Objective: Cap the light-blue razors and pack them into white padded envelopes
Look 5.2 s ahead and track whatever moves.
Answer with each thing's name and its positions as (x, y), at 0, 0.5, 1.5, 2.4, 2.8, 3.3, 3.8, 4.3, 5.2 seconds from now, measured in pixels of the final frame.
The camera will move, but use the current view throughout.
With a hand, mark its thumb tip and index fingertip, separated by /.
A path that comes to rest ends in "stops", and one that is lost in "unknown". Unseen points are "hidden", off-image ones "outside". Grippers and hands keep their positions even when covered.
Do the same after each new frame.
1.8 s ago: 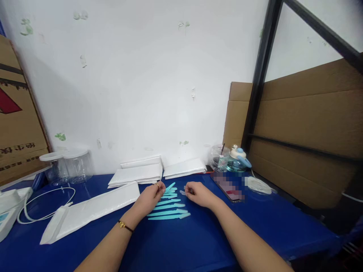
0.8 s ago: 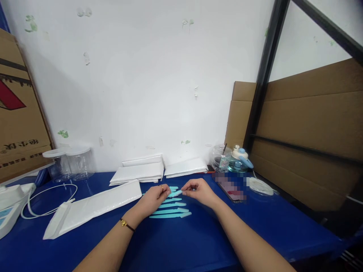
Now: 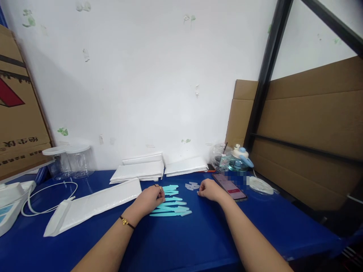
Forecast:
clear razor cap: (199, 193) (193, 181) (183, 187) hidden hidden hidden hidden hidden hidden
clear razor cap: hidden hidden hidden (187, 189) (185, 194) (180, 198) hidden hidden hidden
left hand: (164, 199)/(162, 200) (167, 194)/(165, 195) (170, 192)/(167, 193) (163, 195)/(164, 194) (164, 193)/(163, 198) (166, 196)/(167, 200) (163, 193)/(165, 190) (162, 193)/(164, 191) (167, 195)/(167, 197)
right hand: (200, 195)/(202, 195) (191, 183)/(191, 179) (186, 181)/(190, 187) (191, 190)/(189, 192) (190, 196)/(188, 196) (184, 197)/(181, 199) (201, 186)/(196, 185) (191, 194)/(191, 194) (180, 198)/(178, 198)

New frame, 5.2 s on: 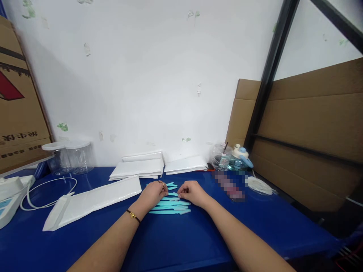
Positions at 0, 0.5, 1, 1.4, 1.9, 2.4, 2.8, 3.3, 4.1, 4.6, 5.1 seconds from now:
clear razor cap: hidden (193, 183) (182, 190) (181, 192) (178, 191) hidden hidden hidden hidden hidden hidden
clear razor cap: hidden hidden hidden hidden hidden hidden hidden hidden hidden (192, 181) (184, 187)
left hand: (167, 193)/(166, 195) (162, 188)/(163, 189) (162, 189)/(163, 191) (155, 193)/(167, 192) (157, 195)/(170, 194) (159, 190)/(165, 185) (157, 187)/(156, 190) (161, 187)/(161, 188) (164, 190)/(164, 190) (160, 186)/(162, 182) (160, 188)/(161, 189)
right hand: (180, 196)/(177, 196) (197, 183)/(193, 183) (186, 189)/(186, 192) (186, 192)/(185, 192) (182, 191)/(182, 192) (188, 181)/(186, 182) (195, 186)/(194, 186) (187, 185)/(186, 187) (182, 191)/(179, 192) (196, 182)/(193, 178) (186, 189)/(185, 188)

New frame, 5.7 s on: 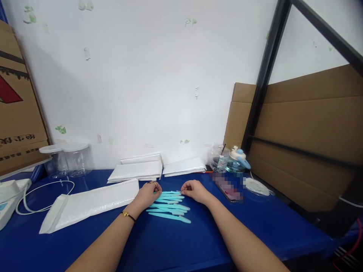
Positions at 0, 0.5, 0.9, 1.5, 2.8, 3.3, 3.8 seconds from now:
left hand: (159, 192)/(160, 193) (159, 193)/(160, 193) (159, 191)/(159, 193) (160, 191)/(160, 192) (174, 218)/(168, 186) (172, 221)/(169, 189) (170, 218)/(171, 208)
right hand: (182, 193)/(181, 194) (184, 192)/(183, 192) (183, 192)/(183, 192) (182, 191)/(180, 191) (186, 194)/(178, 183) (180, 222)/(174, 186) (181, 214)/(175, 205)

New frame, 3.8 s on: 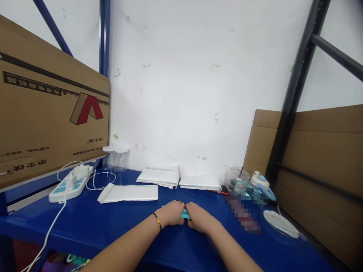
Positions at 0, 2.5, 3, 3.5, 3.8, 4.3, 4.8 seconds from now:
white padded envelope: (129, 193) (161, 211) (195, 231) (203, 215) (217, 207) (210, 204) (204, 202)
bunch of light-blue razors: (184, 214) (213, 227) (243, 218) (292, 229) (298, 190) (206, 177) hidden
left hand: (182, 222)/(183, 214) (157, 188)/(163, 190) (214, 247)/(224, 224) (206, 225)/(208, 205) (222, 221)/(217, 200) unknown
right hand: (191, 222)/(187, 212) (195, 229)/(198, 210) (227, 221)/(229, 227) (268, 213)/(262, 213) (294, 171)/(275, 180) (194, 177)/(197, 173) (198, 204)/(210, 174)

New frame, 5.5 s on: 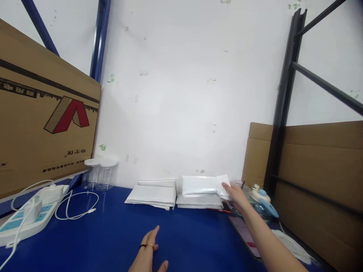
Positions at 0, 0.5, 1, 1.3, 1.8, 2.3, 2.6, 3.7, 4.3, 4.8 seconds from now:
white padded envelope: (205, 187) (202, 195) stops
white padded envelope: (157, 182) (156, 183) (160, 173) (159, 222) (160, 206) (172, 205) (154, 200) (122, 229) stops
bunch of light-blue razors: hidden hidden hidden hidden hidden hidden (197, 237) (211, 220) (204, 199) (199, 186)
right hand: (223, 184)/(220, 190) (175, 183)/(176, 187) (169, 169)/(164, 161) (192, 228)/(174, 217) (194, 251)/(194, 216) (186, 253)/(186, 220) (189, 250)/(186, 235) (219, 258)/(204, 226) unknown

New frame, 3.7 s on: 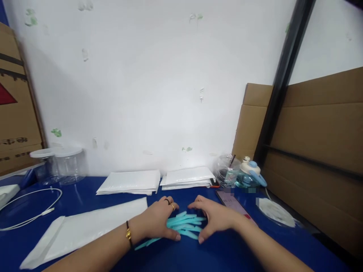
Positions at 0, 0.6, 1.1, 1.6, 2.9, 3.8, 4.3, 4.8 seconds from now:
bunch of light-blue razors: (183, 226) (177, 190) (174, 172) stops
light-blue razor: hidden hidden hidden hidden hidden hidden (183, 216) (183, 207)

